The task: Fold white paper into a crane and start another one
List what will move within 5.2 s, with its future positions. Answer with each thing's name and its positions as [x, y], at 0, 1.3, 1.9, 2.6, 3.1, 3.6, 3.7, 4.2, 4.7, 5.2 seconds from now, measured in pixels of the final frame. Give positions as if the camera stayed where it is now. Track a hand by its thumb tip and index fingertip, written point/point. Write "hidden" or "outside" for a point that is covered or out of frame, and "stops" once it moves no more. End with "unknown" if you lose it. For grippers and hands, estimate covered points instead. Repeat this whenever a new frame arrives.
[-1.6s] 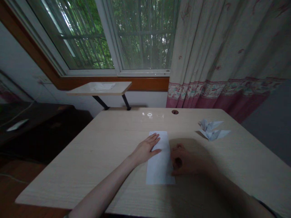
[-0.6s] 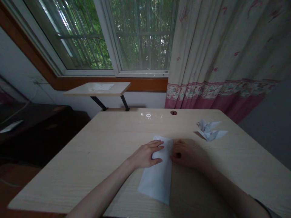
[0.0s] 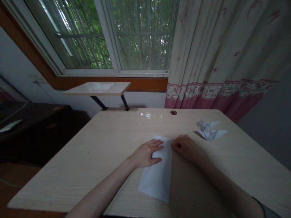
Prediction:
white square paper sheet: [159, 165] [160, 157] [158, 150] [157, 150] [158, 150] [159, 151] [159, 151] [159, 154] [160, 155] [161, 150]
left hand: [161, 162]/[165, 148] [157, 149]/[159, 140] [151, 141]/[153, 135] [147, 136]/[151, 133] [145, 135]/[149, 131] [144, 140]/[151, 137] [145, 140]/[151, 137] [146, 136]/[149, 135] [153, 141]/[152, 135] [159, 148]/[162, 141]
right hand: [174, 144]/[177, 149] [172, 146]/[167, 145] [164, 176]/[158, 151] [164, 175]/[156, 154] [168, 159]/[161, 151] [175, 153]/[166, 144] [176, 152]/[167, 142] [177, 154]/[173, 143] [184, 150]/[178, 140] [178, 146]/[171, 142]

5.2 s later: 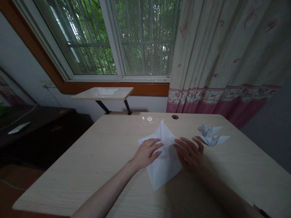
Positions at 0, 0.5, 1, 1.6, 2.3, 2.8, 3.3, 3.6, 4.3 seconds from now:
white square paper sheet: [163, 154] [164, 155] [165, 155] [165, 154] [164, 151] [164, 151] [165, 154] [165, 157] [165, 160]
left hand: [161, 153]/[164, 145] [160, 154]/[163, 145] [158, 149]/[159, 143] [156, 149]/[156, 138] [153, 145]/[154, 135] [153, 145]/[153, 136] [153, 143]/[154, 133] [151, 145]/[158, 140] [154, 147]/[159, 146]
right hand: [180, 151]/[173, 147] [174, 149]/[170, 145] [174, 146]/[173, 140] [174, 146]/[174, 137] [174, 144]/[174, 136] [176, 145]/[174, 136] [185, 144]/[176, 136] [184, 145]/[173, 143] [180, 148]/[171, 146]

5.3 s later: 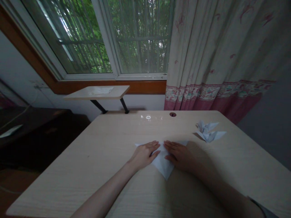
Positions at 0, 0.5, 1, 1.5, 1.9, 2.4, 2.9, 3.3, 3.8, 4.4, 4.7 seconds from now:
left hand: [159, 152]/[161, 145] [161, 153]/[161, 143] [164, 158]/[161, 142] [163, 158]/[161, 141] [163, 158]/[160, 140] [163, 157]/[160, 140] [160, 168]/[160, 141] [160, 170]/[161, 141] [161, 164]/[161, 150] [159, 155]/[160, 153] [155, 152]/[156, 150]
right hand: [166, 157]/[163, 146] [168, 154]/[164, 142] [167, 157]/[164, 142] [167, 159]/[165, 142] [167, 160]/[165, 141] [167, 159]/[165, 141] [170, 166]/[165, 142] [171, 169]/[165, 142] [171, 164]/[165, 144] [173, 154]/[167, 148] [176, 150]/[170, 149]

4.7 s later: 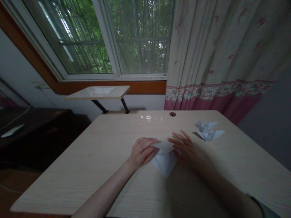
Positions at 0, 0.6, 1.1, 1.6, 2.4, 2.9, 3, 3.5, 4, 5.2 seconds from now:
white square paper sheet: [165, 154] [164, 153] [163, 148] [163, 146] [162, 146] [162, 145] [162, 145] [162, 142] [162, 143] [163, 150]
left hand: [155, 151]/[156, 149] [154, 145]/[157, 140] [157, 146]/[157, 133] [158, 149]/[157, 134] [158, 151]/[158, 139] [159, 149]/[158, 142] [159, 149]/[158, 143] [156, 149]/[158, 147] [156, 150]/[160, 149] [154, 145]/[154, 134]
right hand: [176, 149]/[170, 148] [175, 146]/[169, 142] [170, 146]/[168, 134] [168, 147]/[168, 133] [170, 150]/[162, 145] [169, 149]/[165, 146] [168, 150]/[165, 145] [173, 146]/[168, 142] [177, 143]/[171, 139] [174, 144]/[169, 140]

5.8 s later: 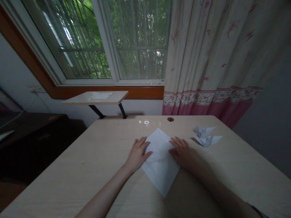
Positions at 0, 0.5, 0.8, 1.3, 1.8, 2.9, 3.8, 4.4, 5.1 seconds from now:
white square paper sheet: [161, 157] [161, 157] [161, 158] [161, 160] [161, 160] [162, 160] [161, 167] [162, 170] [162, 170]
left hand: [151, 151]/[150, 143] [151, 152]/[150, 143] [151, 151]/[150, 143] [148, 148]/[152, 143] [147, 148]/[149, 141] [147, 144]/[147, 137] [140, 141]/[150, 142] [155, 151]/[156, 154] [159, 164]/[160, 156]
right hand: [172, 149]/[169, 142] [172, 149]/[170, 142] [172, 149]/[170, 142] [177, 148]/[170, 140] [177, 145]/[170, 142] [175, 145]/[171, 139] [184, 146]/[171, 149] [173, 152]/[167, 153] [169, 159]/[163, 158]

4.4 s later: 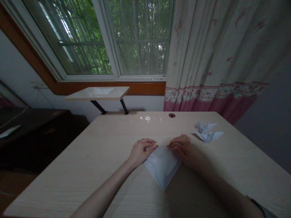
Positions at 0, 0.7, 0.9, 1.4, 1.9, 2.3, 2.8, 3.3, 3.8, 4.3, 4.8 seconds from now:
white square paper sheet: [163, 163] [163, 163] [162, 160] [162, 154] stops
left hand: [156, 145]/[157, 149] [160, 158]/[161, 150] [161, 159]/[161, 148] [159, 151]/[160, 143] [160, 154]/[161, 143] [160, 154]/[160, 142] [161, 155]/[159, 141] [160, 155]/[157, 140] [157, 171]/[159, 140] [157, 165]/[159, 143] [155, 148]/[157, 142]
right hand: [174, 147]/[168, 148] [170, 153]/[164, 153] [170, 151]/[164, 150] [166, 152]/[164, 142] [168, 153]/[164, 142] [168, 152]/[165, 142] [165, 158]/[165, 142] [165, 159]/[164, 141] [172, 169]/[165, 141] [170, 166]/[164, 143] [171, 150]/[166, 145]

